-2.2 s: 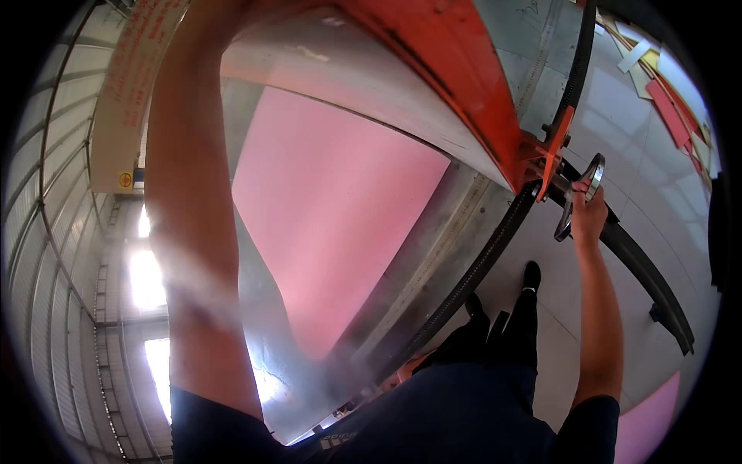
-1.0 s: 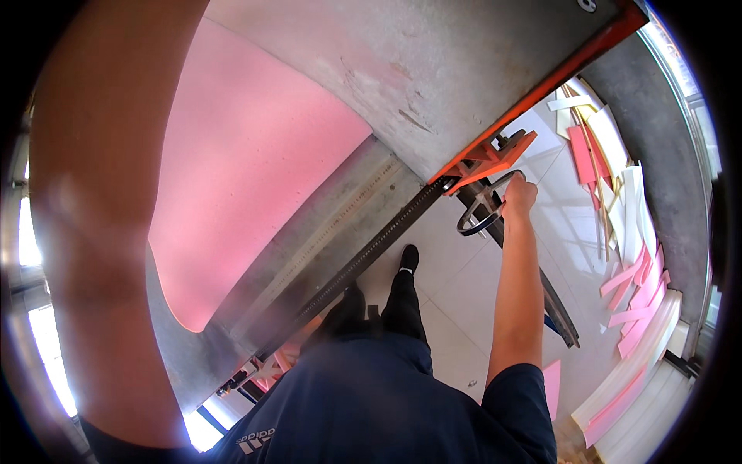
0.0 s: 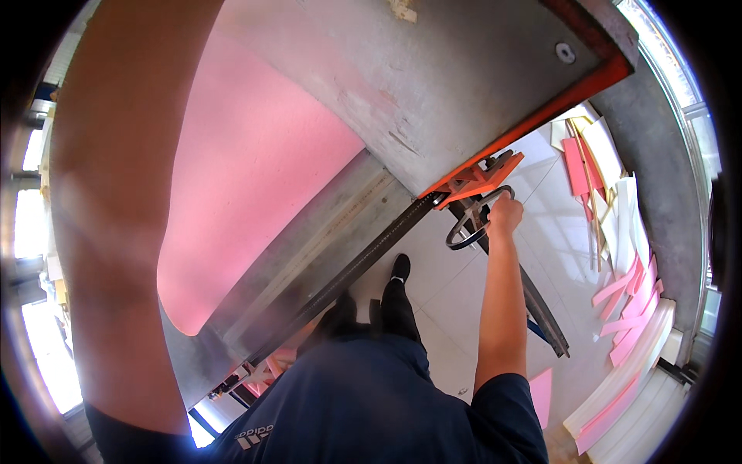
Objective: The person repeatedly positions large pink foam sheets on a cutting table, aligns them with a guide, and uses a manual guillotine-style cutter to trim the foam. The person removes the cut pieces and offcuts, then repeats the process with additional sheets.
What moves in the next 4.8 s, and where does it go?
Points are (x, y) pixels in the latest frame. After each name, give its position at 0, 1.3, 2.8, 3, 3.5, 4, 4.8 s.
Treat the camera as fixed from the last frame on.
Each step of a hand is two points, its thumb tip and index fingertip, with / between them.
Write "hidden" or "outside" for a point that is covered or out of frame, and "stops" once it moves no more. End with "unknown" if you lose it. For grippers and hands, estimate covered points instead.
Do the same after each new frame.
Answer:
large folded pink foam sheet: (243, 168) (243, 168) (143, 226) (137, 203) (133, 208) (136, 218) (135, 238)
metal handwheel: (479, 218) (278, 229) stops
metal guide fence with orange rim: (435, 81) outside stops
sliding steel cutting tabletop: (301, 255) (301, 255) (301, 255) (132, 247) (115, 253) (116, 266) (131, 281)
left hand: outside outside (227, 329)/(207, 314) (229, 331)/(210, 316) (221, 328)/(202, 316) (217, 324)/(200, 314) (217, 318)/(199, 309)
right hand: (506, 193)/(499, 204) (527, 185)/(521, 183) (226, 310)/(218, 291) (229, 311)/(223, 293) (224, 311)/(218, 294) (218, 308)/(211, 291) (221, 299)/(212, 282)

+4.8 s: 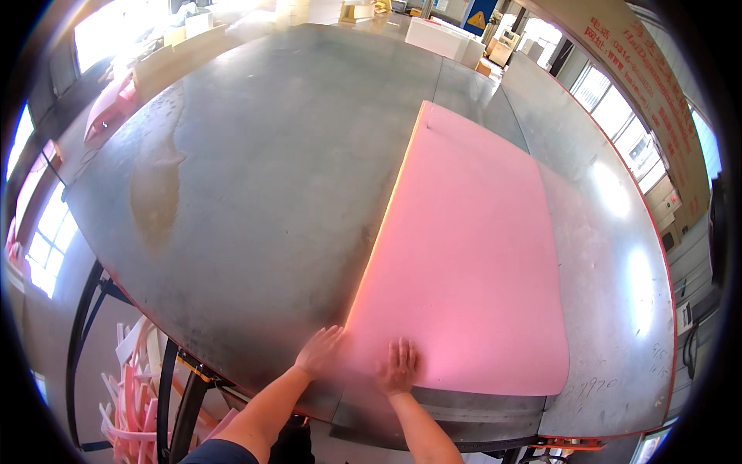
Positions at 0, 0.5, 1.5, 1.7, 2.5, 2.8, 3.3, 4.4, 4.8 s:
large folded pink foam sheet: (466, 255) (424, 198) (432, 168) (440, 177) (431, 194) (428, 199) (429, 214) (428, 231) (424, 219)
sliding steel cutting tabletop: (325, 191) (302, 140) (355, 103) (366, 111) (347, 141) (339, 151) (335, 162) (338, 173) (340, 164)
left hand: (344, 360)/(345, 331) (332, 322)/(336, 297) (326, 241)/(329, 219) (330, 244)/(333, 222) (328, 241)/(334, 219) (327, 241)/(333, 219) (325, 237)/(330, 216) stops
right hand: (378, 362)/(393, 344) (367, 327)/(382, 309) (353, 251)/(367, 238) (356, 253)/(370, 239) (358, 251)/(372, 236) (356, 249)/(371, 234) (355, 246)/(370, 233) (352, 238)/(369, 227) (352, 240)/(369, 229)

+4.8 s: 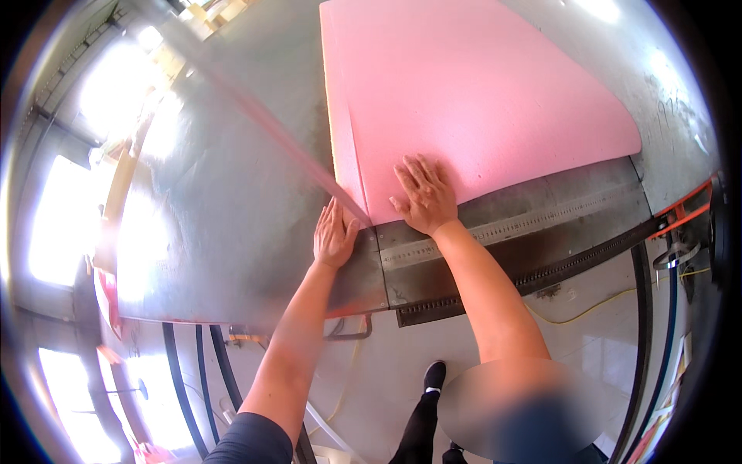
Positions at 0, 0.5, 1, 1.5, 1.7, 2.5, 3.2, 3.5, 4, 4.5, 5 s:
large folded pink foam sheet: (458, 93) (445, 74) (439, 60) (440, 57) (439, 53) (489, 107) (528, 182) (545, 228) (550, 304) (589, 372) (594, 373)
bunch of long pink foam offcut strips: hidden hidden (330, 98) (329, 86) (334, 82) (366, 147) (396, 246) (401, 294) (413, 367) outside outside
sliding steel cutting tabletop: (284, 128) (221, 104) (206, 70) (216, 55) (222, 45) (152, 164) (177, 451) outside outside hidden hidden
left hand: (355, 219)/(337, 193) (364, 221)/(344, 192) (373, 225)/(344, 197) (376, 228)/(347, 195) (382, 233)/(352, 200) (430, 341)/(396, 308) (452, 424)/(428, 397) (443, 443)/(422, 424) outside outside outside
right hand: (396, 197)/(401, 166) (397, 197)/(402, 169) (410, 205)/(409, 171) (408, 201)/(411, 171) (414, 205)/(417, 174) (467, 314)/(473, 280) (486, 400)/(494, 372) (476, 428)/(485, 404) outside/(480, 452) outside unknown

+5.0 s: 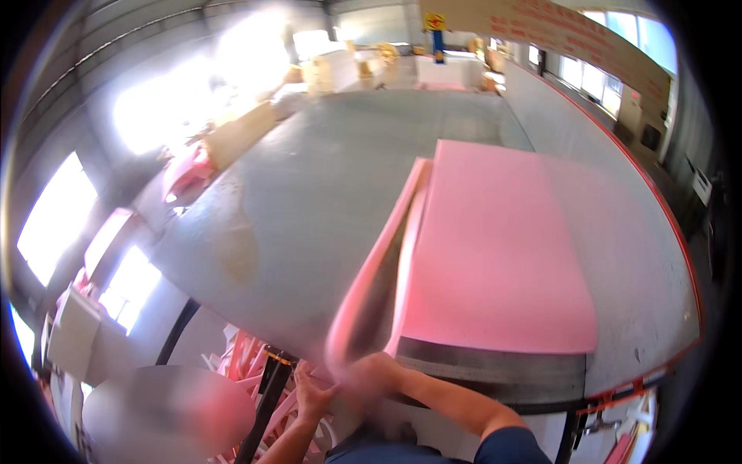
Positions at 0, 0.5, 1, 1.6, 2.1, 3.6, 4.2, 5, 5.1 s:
large folded pink foam sheet: (499, 244) (499, 244) (499, 244) (499, 244) (499, 244) (499, 244) (499, 244) (503, 272) (504, 267)
bunch of long pink foam offcut strips: (380, 273) (356, 331) outside outside (233, 436) (119, 391) hidden hidden hidden
left hand: (342, 380)/(319, 362) (304, 405)/(304, 407) outside unknown
right hand: (353, 382)/(361, 376) (392, 289)/(392, 300) outside/(170, 460) (250, 462)/(260, 460) (238, 438)/(245, 428) unknown

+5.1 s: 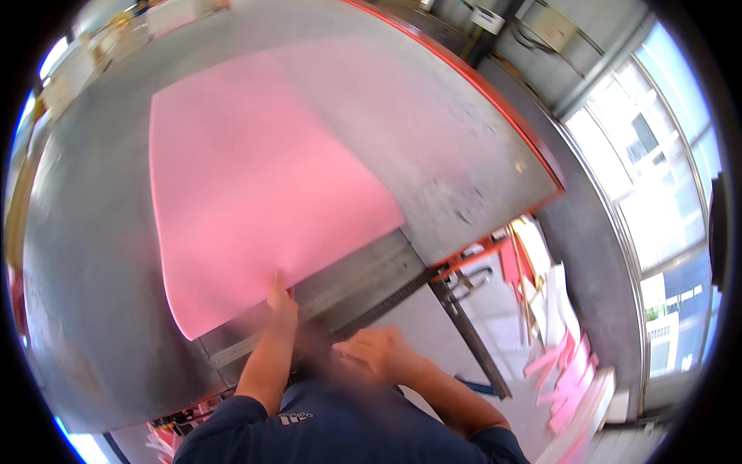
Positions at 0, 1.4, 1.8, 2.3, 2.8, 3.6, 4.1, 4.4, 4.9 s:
large folded pink foam sheet: (255, 186) (566, 195) (566, 195) (566, 195) (566, 195) (566, 195) (176, 230) (147, 232) (147, 272)
metal handwheel: (470, 283) (470, 283) (466, 294) (486, 272) (493, 267) stops
metal guide fence with orange rim: (412, 122) (470, 155) (399, 164) (461, 180) (463, 174) (365, 37) stops
left hand: (273, 268)/(274, 271) (560, 159)/(537, 129) (566, 154)/(531, 143) (569, 139)/(552, 137) (575, 142)/(553, 140) (281, 290)/(277, 294) (191, 337)/(200, 337) (166, 334)/(159, 343) (112, 420)/(111, 419)
right hand: (348, 356)/(344, 346) (450, 245)/(447, 248) (465, 281)/(468, 287) (488, 249)/(487, 262) (496, 242)/(492, 260) (523, 259)/(521, 261) (397, 261)/(398, 272) (329, 237)/(330, 248) (274, 215)/(274, 216)

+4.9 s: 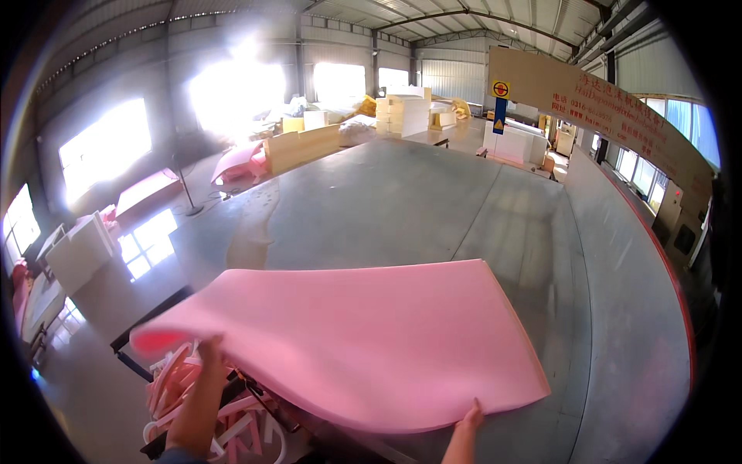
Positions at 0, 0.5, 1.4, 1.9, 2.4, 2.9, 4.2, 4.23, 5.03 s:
large folded pink foam sheet: (371, 336) (374, 300) (467, 387) (468, 390) (462, 384) (455, 379) (465, 389) (463, 390) (452, 389)
left hand: (220, 332)/(218, 328) (213, 283)/(221, 281) (314, 351)/(315, 349) (314, 354)/(314, 350) (314, 366)/(314, 362) (315, 371)/(316, 364) (315, 368)/(317, 364) (315, 368)/(316, 364) (310, 370)/(315, 372)
right hand: (478, 394)/(475, 393) (522, 436)/(533, 433) (486, 461)/outside outside outside outside outside outside outside

